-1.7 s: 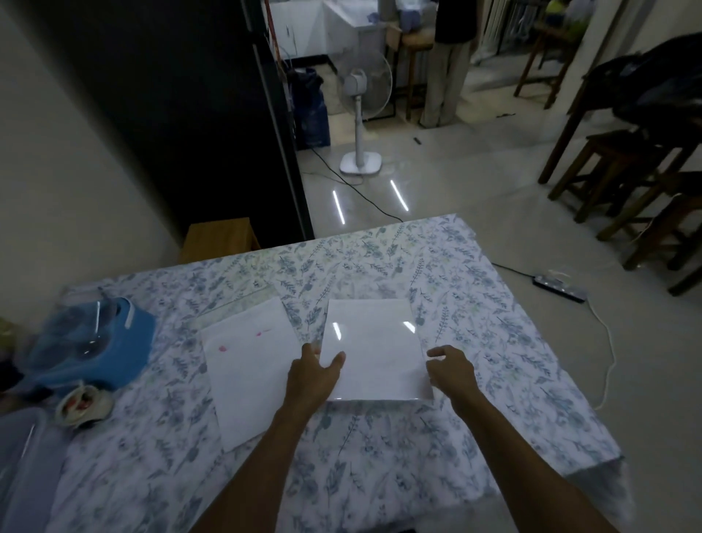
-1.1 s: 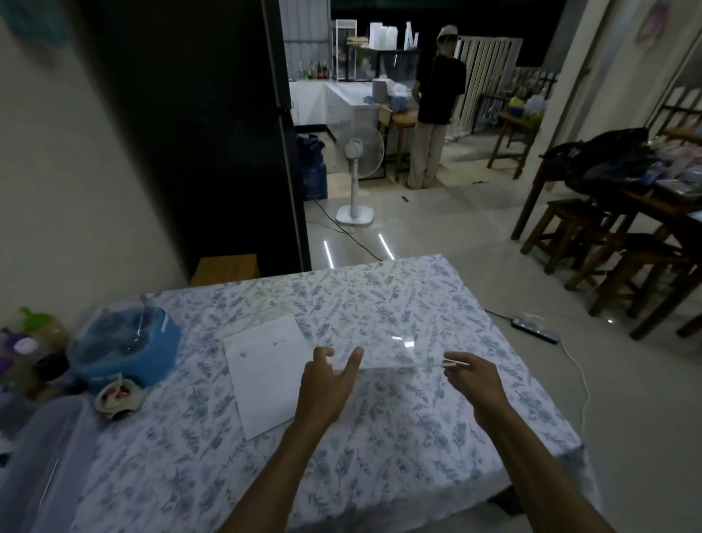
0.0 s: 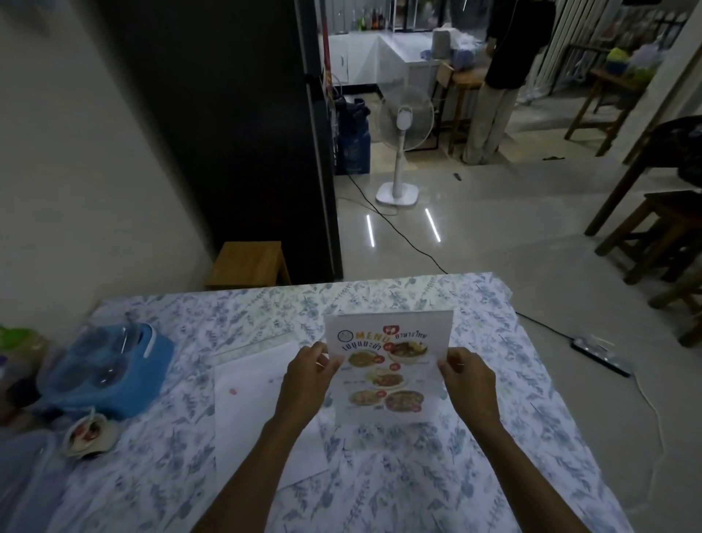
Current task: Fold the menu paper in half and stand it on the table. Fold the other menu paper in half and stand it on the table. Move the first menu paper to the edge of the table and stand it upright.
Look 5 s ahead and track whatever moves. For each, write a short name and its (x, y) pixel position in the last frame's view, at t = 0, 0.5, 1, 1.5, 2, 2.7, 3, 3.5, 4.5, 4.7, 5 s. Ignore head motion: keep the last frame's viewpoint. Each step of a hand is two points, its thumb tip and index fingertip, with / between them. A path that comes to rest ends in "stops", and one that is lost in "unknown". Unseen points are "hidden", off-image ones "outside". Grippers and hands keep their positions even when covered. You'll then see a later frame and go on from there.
Chinese food menu in clear stand: (261, 409) (261, 409) (261, 409) (261, 409) (216, 446) (231, 376) (235, 367) (231, 371) stops
left hand: (342, 354)/(331, 365) (286, 402)/(283, 396) (194, 473)/(194, 468) (211, 498)/(204, 478) (129, 497)/(117, 475) (149, 348)/(137, 370) (153, 338)/(139, 360) (136, 328)/(140, 337) (342, 373)/(321, 337) (351, 380)/(319, 336) (359, 389)/(339, 361)
right hand: (440, 359)/(439, 363) (388, 396)/(392, 389) (283, 440)/(290, 429) (290, 472)/(309, 452) (253, 476)/(263, 458) (266, 324)/(270, 325) (280, 322)/(272, 298) (273, 302)/(273, 286) (433, 391)/(453, 380) (431, 401)/(457, 379) (415, 397)/(429, 382)

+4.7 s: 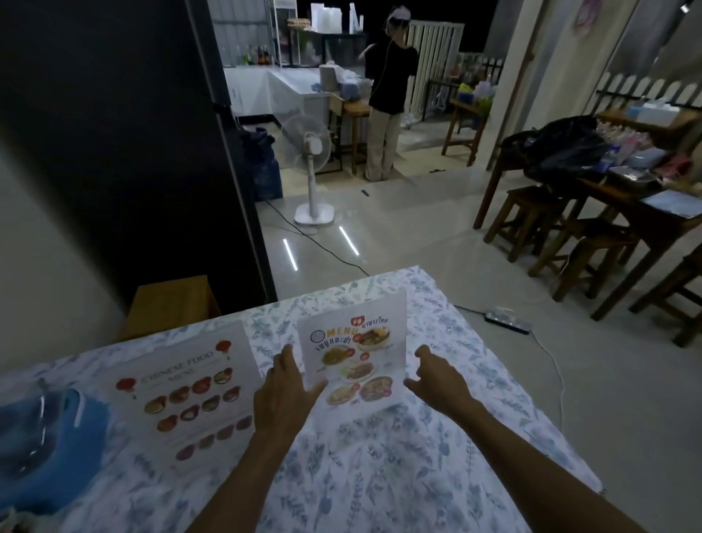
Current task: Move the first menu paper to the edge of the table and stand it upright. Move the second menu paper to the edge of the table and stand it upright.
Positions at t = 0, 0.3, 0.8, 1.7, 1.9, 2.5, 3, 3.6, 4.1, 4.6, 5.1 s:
Thai food menu in clear stand: (355, 360) (355, 356) (382, 311) (394, 241) (393, 241) (394, 242) (394, 242) (394, 242) (394, 242) (394, 242) hidden
Chinese food menu in clear stand: (195, 407) (195, 407) (195, 407) (195, 407) (195, 407) (195, 407) (195, 407) (195, 407) (199, 402) (186, 342) (65, 300)
left hand: (328, 380)/(288, 348) (336, 389)/(310, 369) (362, 331)/(349, 328) (381, 265)/(369, 264) (381, 267)/(370, 262) (382, 270)/(366, 263) (330, 334)/(311, 326) (182, 460)/(161, 461) (168, 435)/(149, 435) (152, 363)/(140, 358) (20, 324)/(16, 320)
right hand: (402, 379)/(418, 355) (386, 383)/(394, 367) (411, 331)/(414, 323) (419, 265)/(425, 262) (419, 265)/(426, 264) (422, 270)/(426, 262) (340, 334)/(345, 318) (262, 415)/(272, 387) (262, 414)/(258, 401) (241, 361)/(238, 354) (122, 329)/(122, 330)

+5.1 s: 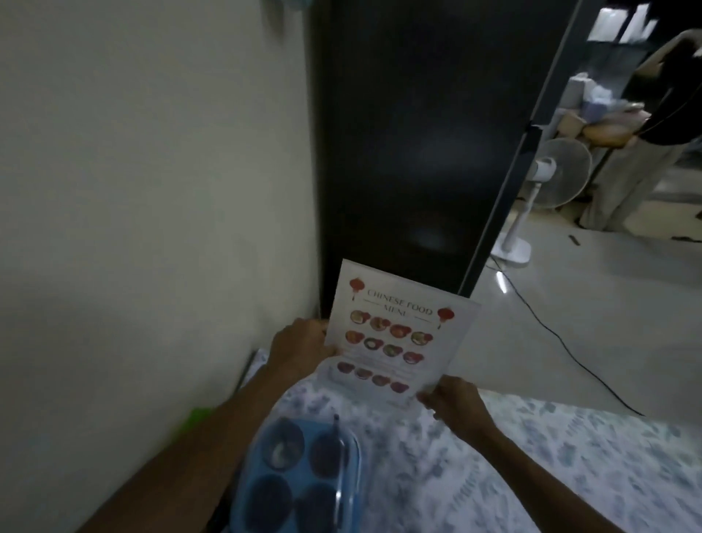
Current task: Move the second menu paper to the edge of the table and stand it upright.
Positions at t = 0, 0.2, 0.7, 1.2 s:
Chinese food menu in clear stand: (387, 339) (325, 327) (303, 321) (285, 319)
left hand: (345, 350)/(334, 336) (294, 338)/(282, 330) (267, 334)/(255, 333) (264, 344)/(257, 351)
right hand: (424, 393)/(419, 390) (364, 370)/(362, 364) (341, 357)/(343, 350) (324, 357)/(327, 353)

